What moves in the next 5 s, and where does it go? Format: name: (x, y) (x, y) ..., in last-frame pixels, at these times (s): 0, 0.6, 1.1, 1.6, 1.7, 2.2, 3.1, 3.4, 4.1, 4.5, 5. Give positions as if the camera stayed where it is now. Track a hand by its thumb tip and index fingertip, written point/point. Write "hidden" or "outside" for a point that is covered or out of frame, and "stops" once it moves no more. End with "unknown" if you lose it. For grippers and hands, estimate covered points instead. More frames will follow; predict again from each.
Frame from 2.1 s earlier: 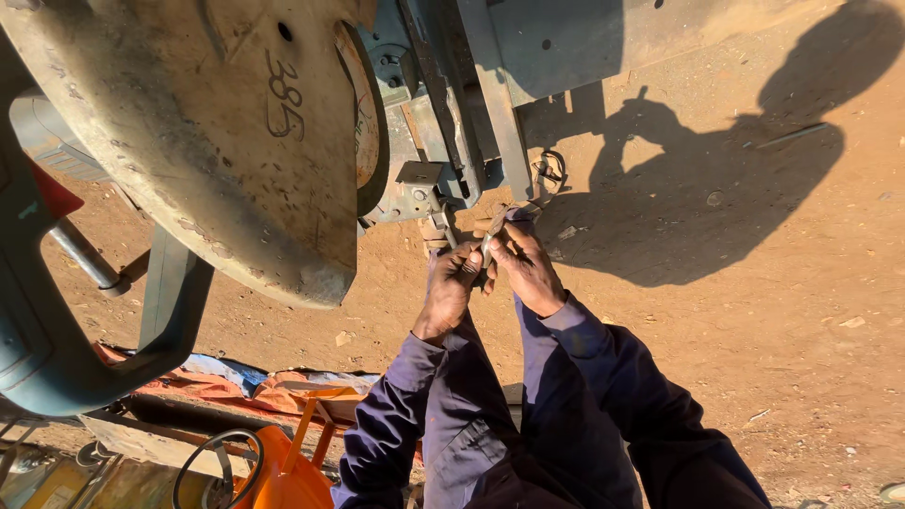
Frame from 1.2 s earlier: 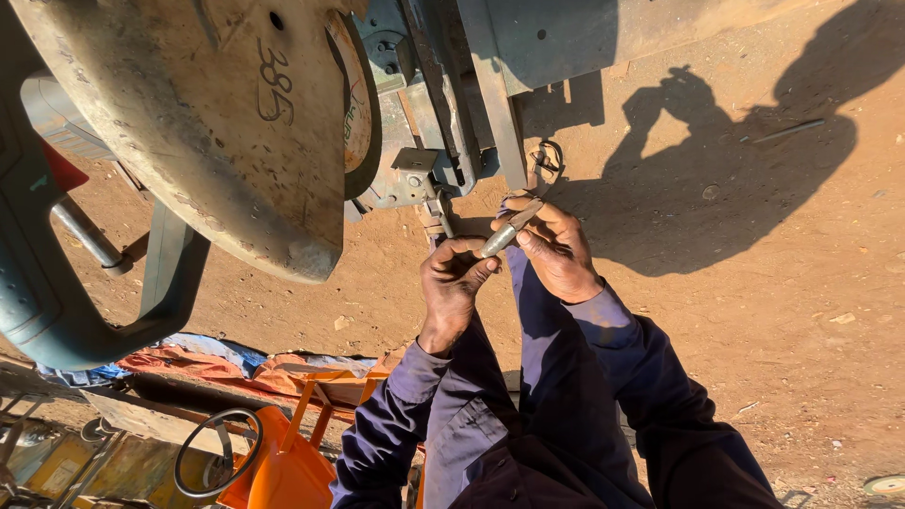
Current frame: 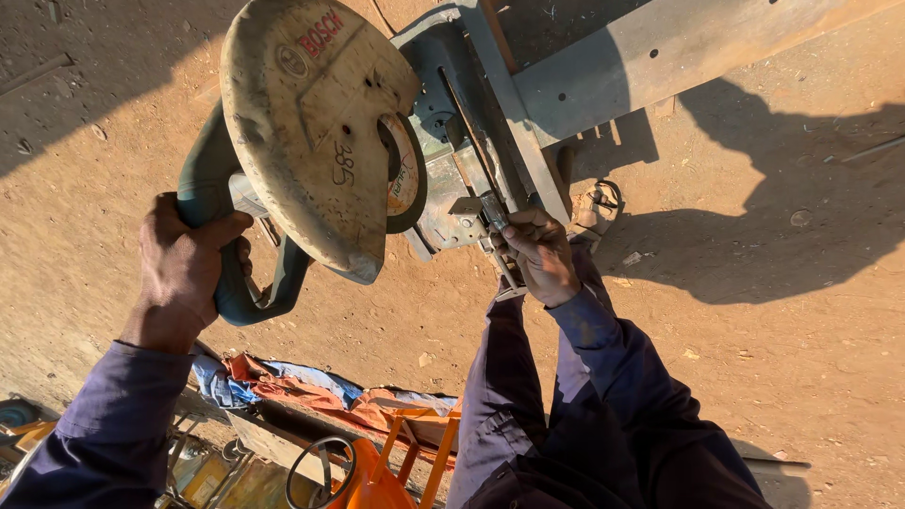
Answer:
short steel rod piece: (499, 222) (442, 218) (438, 217) (465, 233) (465, 230) (440, 211) (442, 231) (459, 240) (442, 213) (444, 220) (464, 234)
right hand: (508, 231)/(506, 224) (445, 232)/(448, 220) (435, 230)/(442, 217) (472, 247)/(469, 238) (476, 243)/(470, 236) (442, 229)/(447, 220) (439, 249)/(446, 241) (466, 256)/(468, 250) (440, 230)/(447, 220) (441, 236)/(447, 229) (465, 249)/(463, 238)

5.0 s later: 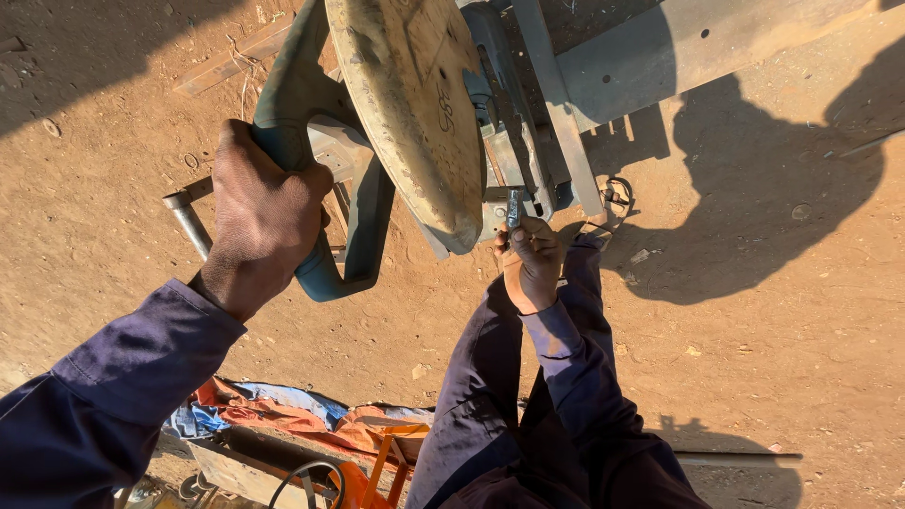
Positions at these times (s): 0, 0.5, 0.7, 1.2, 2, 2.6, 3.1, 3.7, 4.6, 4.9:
short steel rod piece: (515, 216) (496, 189) (493, 189) (494, 193) (513, 245) (516, 225) (496, 196) (493, 194) (490, 190) (489, 185)
left hand: (321, 175)/(283, 154) (321, 175)/(283, 154) (322, 174)/(283, 156) (322, 176)/(286, 155) (319, 173)/(284, 153) (321, 165)/(283, 145) (327, 153)/(287, 137) (329, 151)/(292, 137) (333, 147)/(291, 130) (333, 149)/(291, 129)
right hand: (517, 232)/(513, 221) (498, 212)/(505, 199) (493, 207)/(502, 195) (491, 210)/(500, 198) (523, 262)/(516, 251) (531, 237)/(516, 229) (509, 192)/(497, 196) (491, 189)/(493, 182) (486, 204)/(490, 202) (486, 203)/(493, 198)

